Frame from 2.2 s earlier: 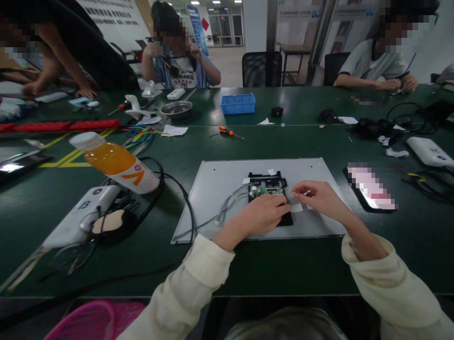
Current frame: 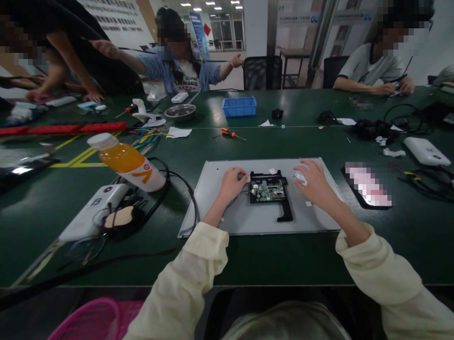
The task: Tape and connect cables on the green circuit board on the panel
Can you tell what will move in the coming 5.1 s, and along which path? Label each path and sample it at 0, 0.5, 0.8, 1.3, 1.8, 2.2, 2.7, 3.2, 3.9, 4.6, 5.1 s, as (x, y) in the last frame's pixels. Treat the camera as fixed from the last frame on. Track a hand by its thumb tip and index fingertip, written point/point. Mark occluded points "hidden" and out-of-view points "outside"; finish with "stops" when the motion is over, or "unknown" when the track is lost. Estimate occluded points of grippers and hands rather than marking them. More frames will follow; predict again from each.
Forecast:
long white tape strip: (301, 178) (307, 187) stops
small white tape piece: (272, 171) (272, 172) (274, 171) (284, 171) (296, 170) stops
left hand: (246, 176)/(246, 177) (239, 174)/(241, 176) (239, 175)/(241, 177) (237, 175)/(240, 177) (235, 173)/(238, 171) (236, 173)/(238, 169) (234, 175)/(238, 173) (234, 180)/(239, 178) (236, 179)/(241, 182) (249, 190)/(257, 189) (256, 197)/(262, 196)
right hand: (296, 179)/(293, 170) (277, 175)/(273, 171) (275, 174)/(271, 173) (296, 167)/(291, 167) (302, 172)/(295, 168) (298, 176)/(295, 167) (304, 181)/(301, 168) (311, 180)/(309, 172) (303, 176)/(300, 165) (272, 196)/(260, 190) (265, 201)/(257, 200)

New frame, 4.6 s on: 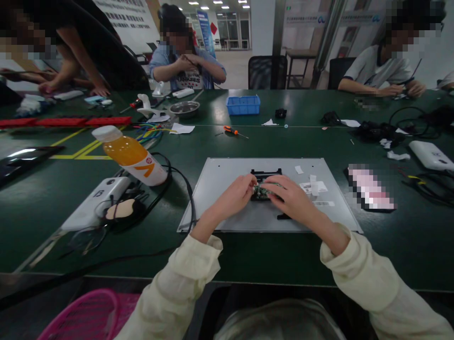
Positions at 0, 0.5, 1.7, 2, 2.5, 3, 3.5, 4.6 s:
small white tape piece: (299, 170) (299, 170) (299, 170) (299, 170) (299, 170) (299, 170) (299, 170) (287, 164)
left hand: (250, 188)/(257, 187) (257, 195)/(262, 194) (245, 193)/(249, 194) (247, 194)/(251, 194) (248, 194)/(251, 195) (249, 194)/(252, 194) (248, 193)/(249, 189) (262, 205)/(262, 178)
right hand: (272, 194)/(261, 188) (265, 198)/(258, 198) (268, 195)/(263, 195) (269, 195)/(263, 194) (269, 195)/(264, 195) (270, 194)/(264, 195) (299, 173)/(292, 169) (288, 166)/(284, 164)

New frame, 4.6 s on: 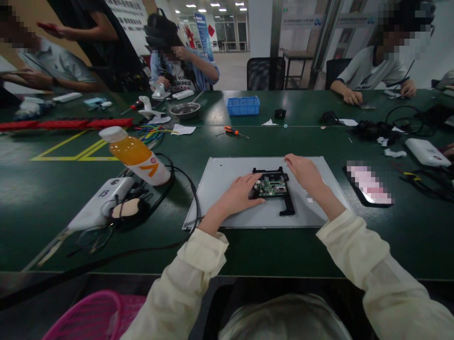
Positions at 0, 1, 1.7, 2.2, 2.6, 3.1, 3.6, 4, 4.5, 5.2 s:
long white tape strip: (314, 181) (314, 181) (314, 181) (314, 181) (311, 183) (293, 197) (289, 203) (284, 194) (280, 197) (287, 201)
small white tape piece: (287, 161) (273, 170) stops
left hand: (264, 201)/(263, 175) (259, 201)/(260, 174) (258, 200)/(260, 174) (259, 202)/(260, 172) (259, 196)/(258, 170) (257, 181)/(258, 165) (297, 225)/(295, 203) (291, 226)/(294, 203) (288, 229)/(291, 203) (293, 225)/(293, 202)
right hand: (288, 163)/(284, 162) (275, 172)/(270, 172) (277, 172)/(271, 171) (313, 176)/(307, 168) (321, 182)/(315, 179) (306, 190)/(302, 187) (301, 196)/(296, 195) (291, 214)/(281, 197) (288, 222)/(287, 199) (292, 214)/(289, 201)

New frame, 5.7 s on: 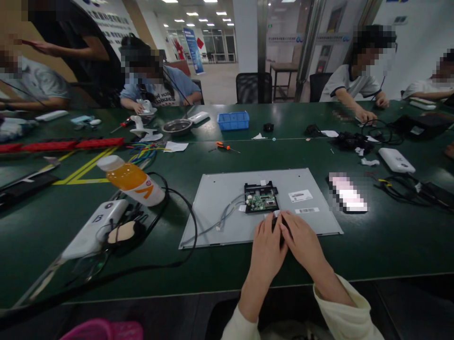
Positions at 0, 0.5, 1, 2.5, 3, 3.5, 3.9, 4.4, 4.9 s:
long white tape strip: (277, 213) (272, 211) (276, 210) (299, 194) (291, 195) (297, 194) stops
small white tape piece: (263, 182) (263, 182) (263, 182) (263, 182) (263, 182) (263, 183) (286, 174) (289, 178) (289, 178)
left hand: (282, 237)/(283, 215) (282, 240)/(282, 216) (283, 239)/(280, 217) (259, 226)/(261, 213) (244, 214)/(246, 206) (241, 213)/(245, 211) (241, 211)/(245, 209) (241, 214)/(245, 213) (237, 212)/(241, 213)
right hand: (282, 228)/(279, 214) (285, 230)/(280, 215) (286, 231)/(281, 216) (311, 192)/(311, 187) (286, 193)/(282, 184) (266, 185)/(263, 185) (289, 179)/(284, 177) (289, 191)/(284, 185) (292, 189)/(288, 184)

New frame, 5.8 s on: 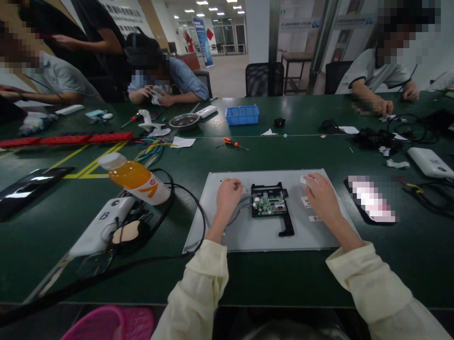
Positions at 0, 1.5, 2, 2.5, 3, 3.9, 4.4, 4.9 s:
small white tape piece: hidden hidden hidden (244, 190) (244, 190) (251, 194) stops
left hand: (240, 186)/(242, 185) (270, 211)/(267, 180) (270, 216)/(269, 183) (241, 192)/(246, 186) (242, 188)/(246, 186) (249, 191)/(250, 192) stops
right hand: (308, 187)/(301, 178) (281, 217)/(278, 186) (282, 218)/(279, 188) (281, 224)/(272, 208) stops

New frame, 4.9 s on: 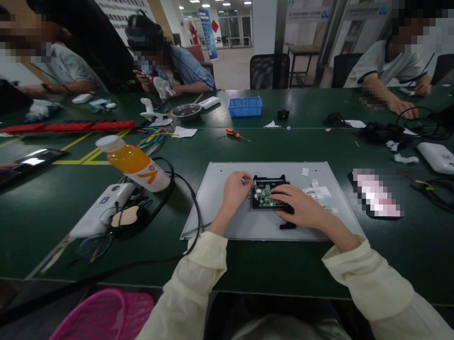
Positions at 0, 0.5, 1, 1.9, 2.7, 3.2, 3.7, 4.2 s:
left hand: (251, 182)/(251, 181) (258, 182)/(255, 185) (246, 179)/(248, 183) (255, 178)/(254, 187) (254, 180)/(254, 182) (250, 175)/(251, 180) (267, 187)/(262, 170) (269, 188)/(263, 171)
right hand: (280, 212)/(270, 199) (280, 212)/(269, 199) (280, 212)/(269, 199) (280, 212)/(269, 199) (305, 177)/(302, 169) (309, 173)/(307, 174) (282, 177)/(278, 179) (278, 180)/(275, 180)

